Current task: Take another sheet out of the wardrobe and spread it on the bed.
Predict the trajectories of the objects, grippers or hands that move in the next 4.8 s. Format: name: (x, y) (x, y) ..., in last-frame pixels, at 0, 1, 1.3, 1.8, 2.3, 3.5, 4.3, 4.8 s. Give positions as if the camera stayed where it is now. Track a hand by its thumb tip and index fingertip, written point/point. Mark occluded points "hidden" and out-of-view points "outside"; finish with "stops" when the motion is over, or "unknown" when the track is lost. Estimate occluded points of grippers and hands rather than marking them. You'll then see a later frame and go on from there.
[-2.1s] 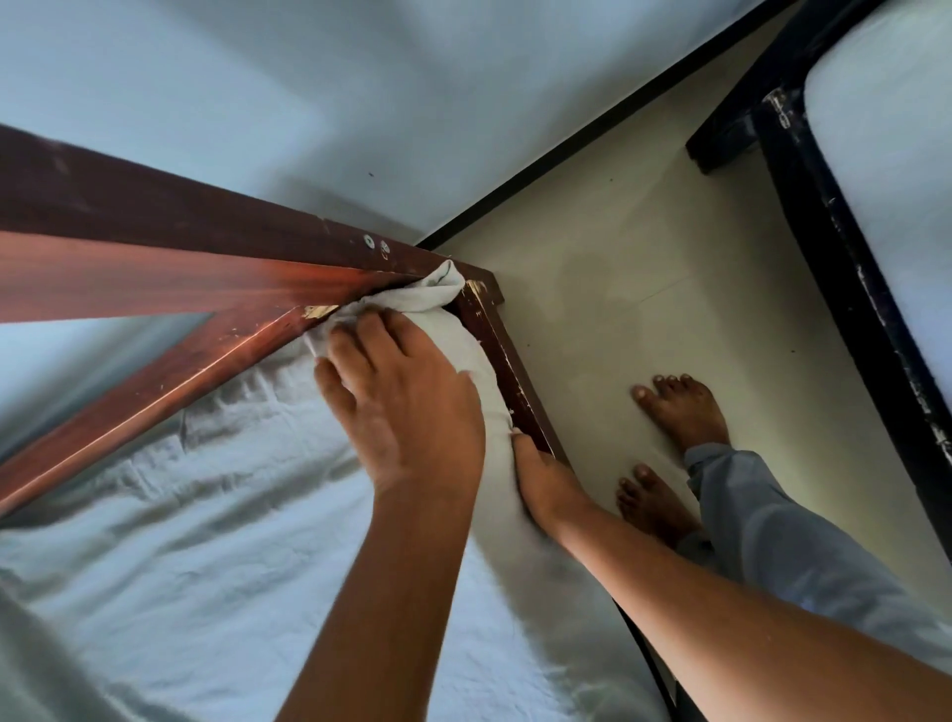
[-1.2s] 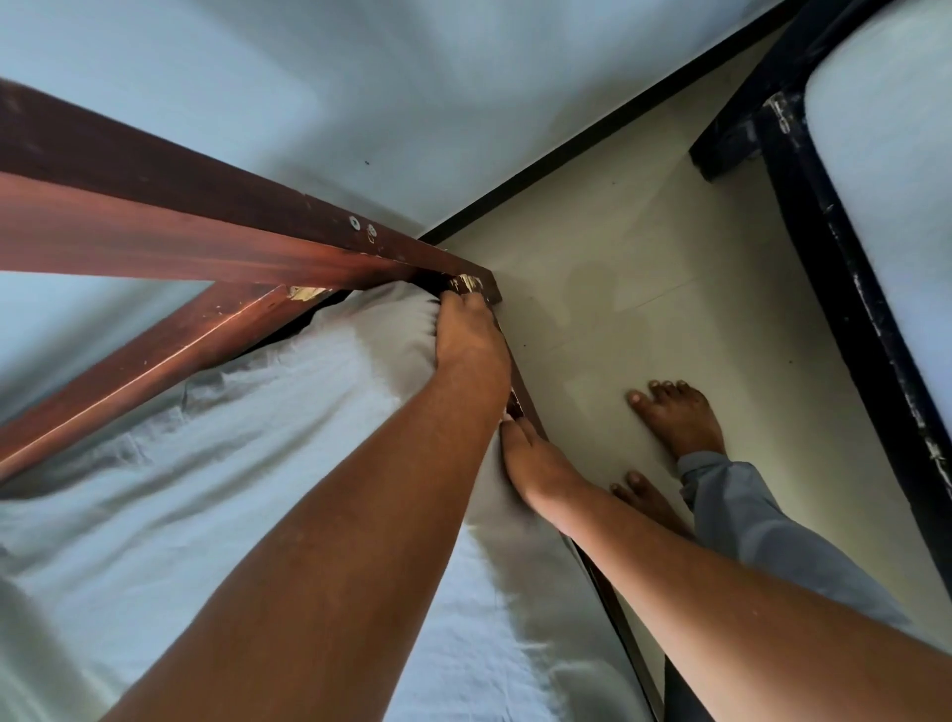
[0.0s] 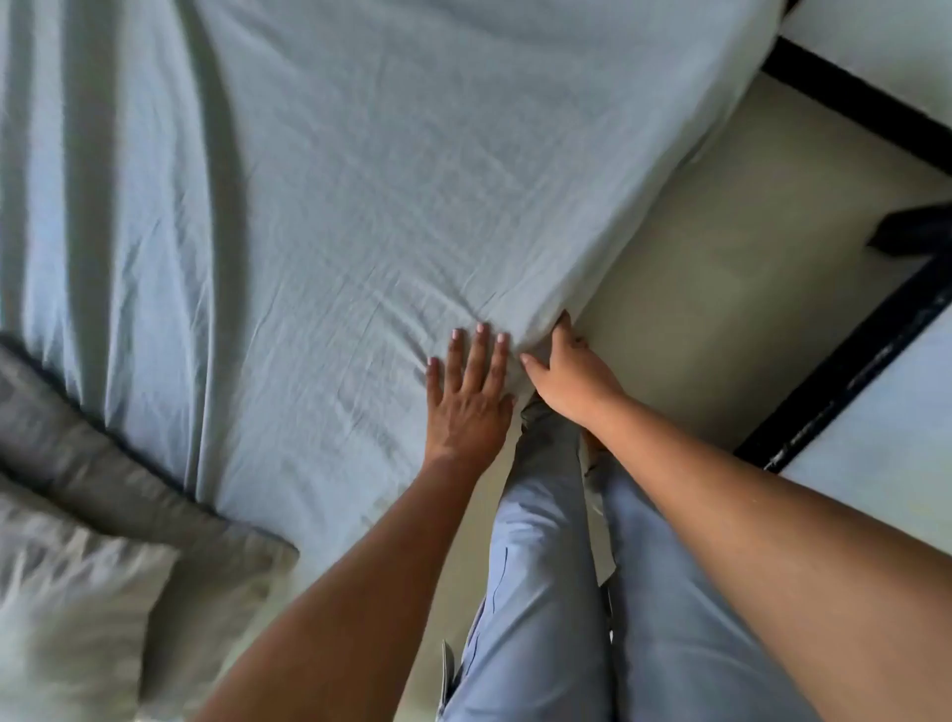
light grey bed sheet: (357, 208) (196, 417) (182, 415) (153, 339) (188, 246) (222, 103) (171, 90) outside
left hand: (509, 395)/(495, 334) (370, 559)/(366, 542) (384, 571)/(388, 561) (352, 502)/(327, 481) (437, 288)/(355, 240) (522, 122)/(471, 27) (490, 25)/outside outside
right hand: (525, 349)/(570, 308) (439, 447)/(429, 450) (451, 461)/(446, 465) (395, 412)/(389, 384) (494, 202)/(451, 120) outside outside outside

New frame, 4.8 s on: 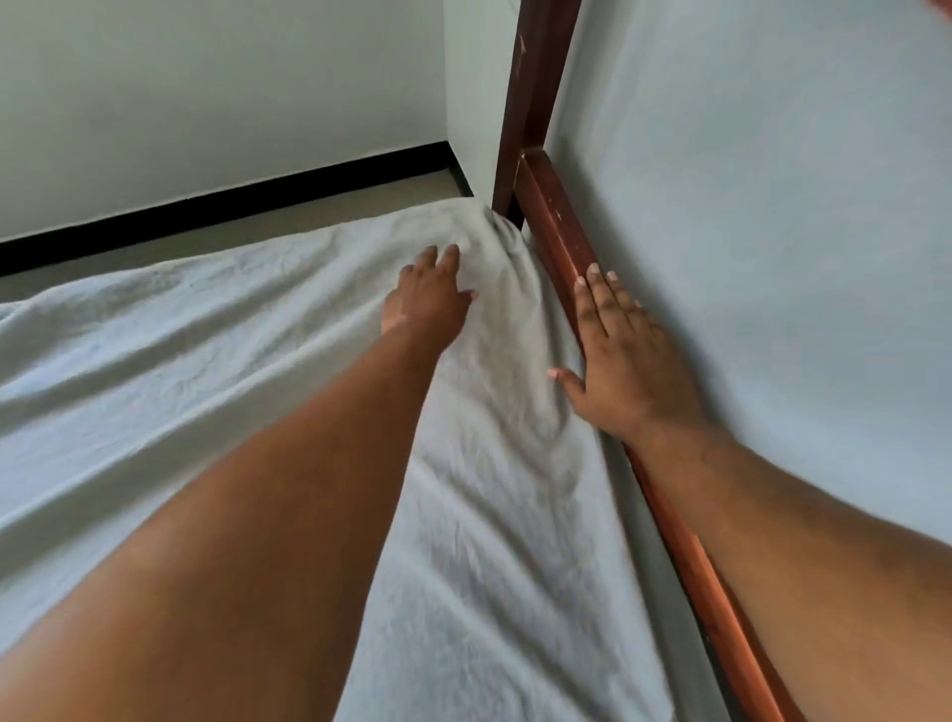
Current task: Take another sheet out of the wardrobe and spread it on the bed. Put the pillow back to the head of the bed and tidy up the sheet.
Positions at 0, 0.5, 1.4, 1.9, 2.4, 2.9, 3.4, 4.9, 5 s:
light grey bed sheet: (253, 387) (264, 351) (270, 356) (356, 478) (318, 472) (324, 534) (149, 646) outside outside
left hand: (471, 291)/(450, 245) (461, 209)/(462, 214) (496, 209)/(499, 212) (340, 238)/(338, 244) (313, 223)/(307, 214) (323, 303)/(285, 267) (374, 665)/(337, 593) unknown
right hand: (554, 367)/(592, 278) (560, 365)/(592, 280) (560, 366)/(592, 279) (566, 367)/(597, 284) (555, 357)/(589, 280) (558, 370)/(594, 284) (466, 547)/(504, 469) unknown

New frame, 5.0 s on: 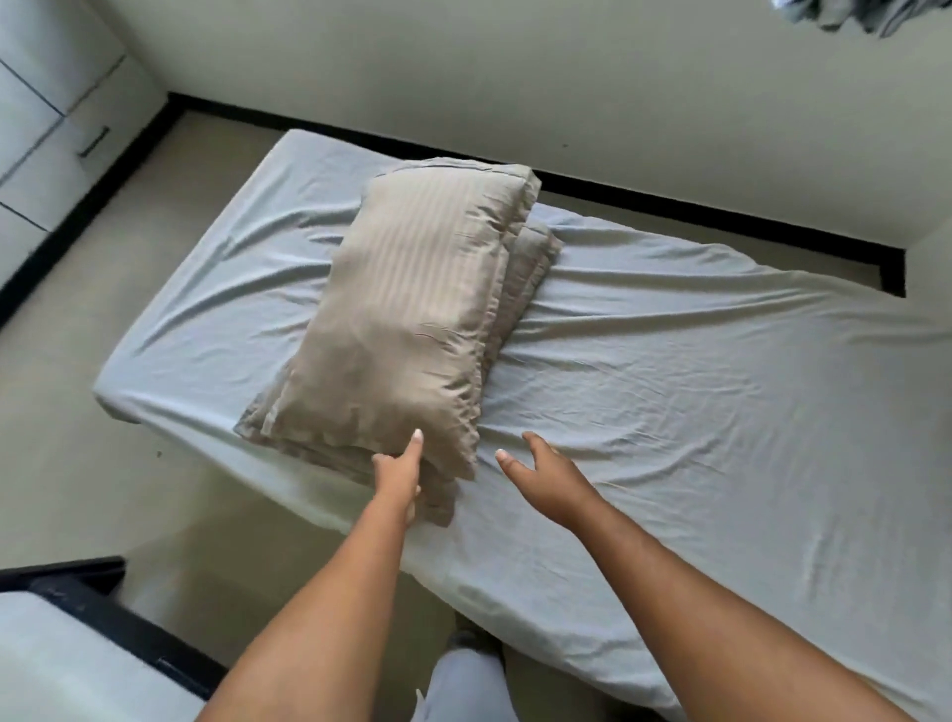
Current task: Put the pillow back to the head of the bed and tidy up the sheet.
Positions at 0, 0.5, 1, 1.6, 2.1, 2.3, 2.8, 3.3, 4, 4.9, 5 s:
beige striped pillow: (409, 298) (398, 290) (419, 318) (682, 407) (911, 571) (877, 575) (893, 529) stops
beige striped pillow: (513, 283) (513, 283) (513, 283) (513, 283) (513, 283) (513, 283) (513, 283) (513, 283) (406, 330) (462, 339) (496, 347)
left hand: (422, 428)/(399, 453) (383, 381)/(390, 397) (349, 443)/(370, 449) (616, 431)/(600, 415) (855, 617)/(848, 567) (892, 691)/(867, 652) (802, 604)/(747, 536) (473, 496)/(433, 497) (358, 407)/(374, 437) (339, 391)/(355, 417) (388, 396)/(400, 416)
right hand: (497, 452)/(525, 429) (438, 379)/(467, 393) (455, 372)/(485, 359) (858, 483)/(858, 447) outside outside (910, 615)/(937, 580) (537, 495)/(562, 448) (415, 416)/(454, 410) (501, 353)/(513, 323) (552, 349)/(558, 312)

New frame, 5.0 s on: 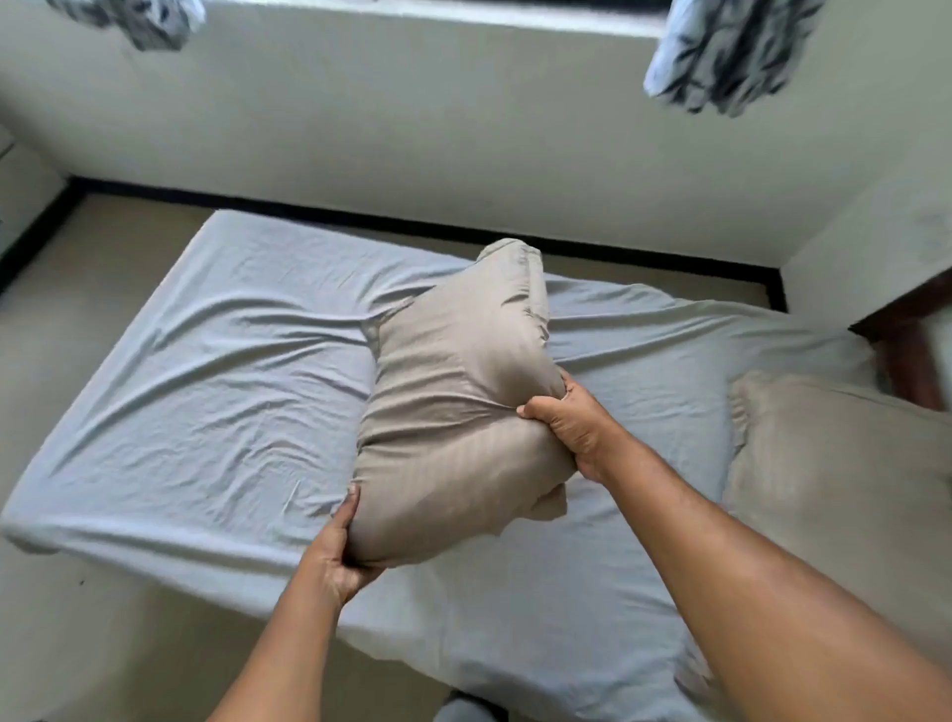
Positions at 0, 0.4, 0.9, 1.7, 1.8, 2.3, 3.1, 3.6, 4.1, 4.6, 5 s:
beige striped pillow: (458, 409) (772, 400) (857, 478) (674, 368) stops
left hand: (364, 482)/(377, 499) (683, 464)/(673, 456) (797, 576)/(778, 562) (591, 618)/(556, 551) (547, 632)/(516, 561) (320, 691)/(292, 613) (92, 631)/(105, 544) outside outside outside outside
right hand: (519, 416)/(518, 380) outside outside (691, 603)/(698, 537) (655, 615)/(665, 547) (430, 652)/(446, 571) (241, 556)/(292, 477) outside/(54, 451) outside outside outside

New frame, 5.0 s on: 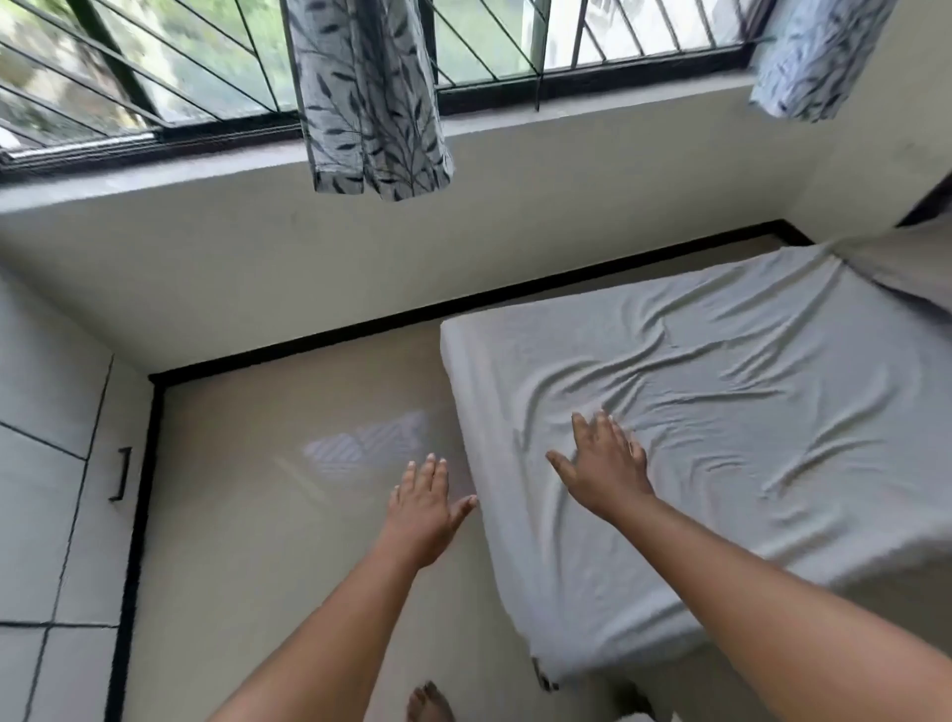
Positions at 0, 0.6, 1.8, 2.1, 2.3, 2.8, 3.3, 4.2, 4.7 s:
light grey bed sheet: (759, 409) (759, 409) (759, 409) (759, 409) (759, 409) (647, 374) (646, 363) (633, 357) (628, 353)
left hand: (474, 493)/(439, 458) (417, 431)/(403, 392) (543, 269)/(542, 263) (528, 287)/(536, 277) (508, 309)/(511, 300) (488, 316)/(483, 314) (473, 309)/(465, 309) (442, 318)/(441, 311) (443, 316)/(441, 315)
right hand: (552, 448)/(579, 412) (502, 427)/(539, 400) (582, 328)/(618, 339) (552, 323)/(583, 341) (527, 327)/(549, 350) (478, 355)/(507, 382) (447, 356)/(488, 374) (439, 376)/(448, 367) (427, 371)/(440, 374)

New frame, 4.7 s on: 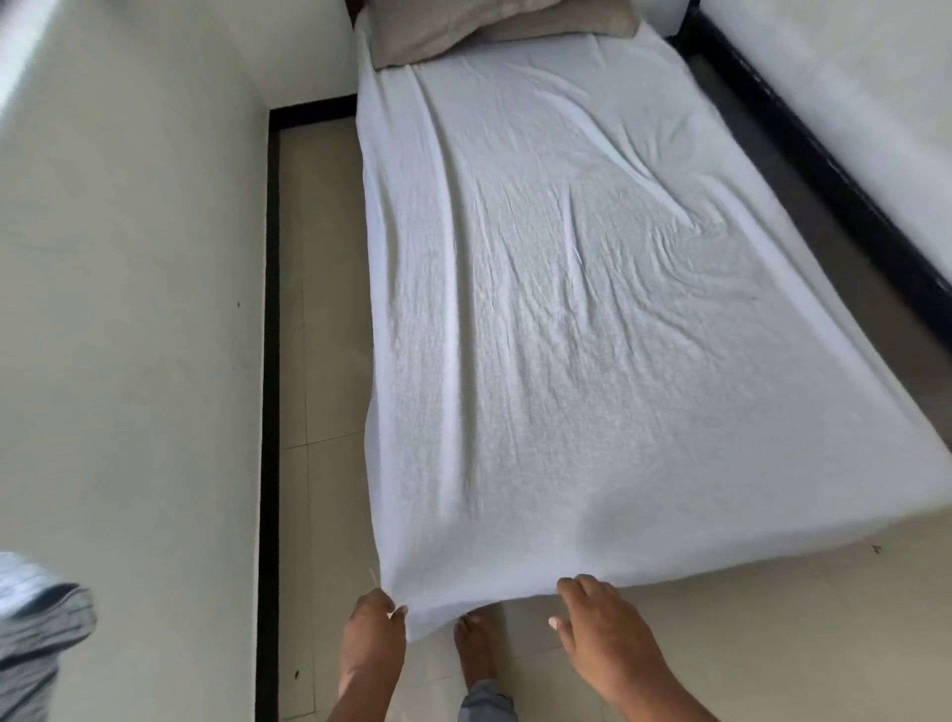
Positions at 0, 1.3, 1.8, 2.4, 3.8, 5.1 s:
light grey bed sheet: (595, 283) (563, 273) (577, 258) (598, 279) (713, 263) (713, 218)
left hand: (400, 609)/(394, 616) (367, 479)/(370, 495) (459, 473)/(438, 460) (684, 490)/(633, 462) (854, 539)/(847, 521) (744, 515)/(677, 493)
right hand: (557, 663)/(567, 631) (514, 500)/(515, 435) (519, 542)/(535, 475) (788, 514)/(793, 465) (940, 456)/outside (858, 505)/(833, 458)

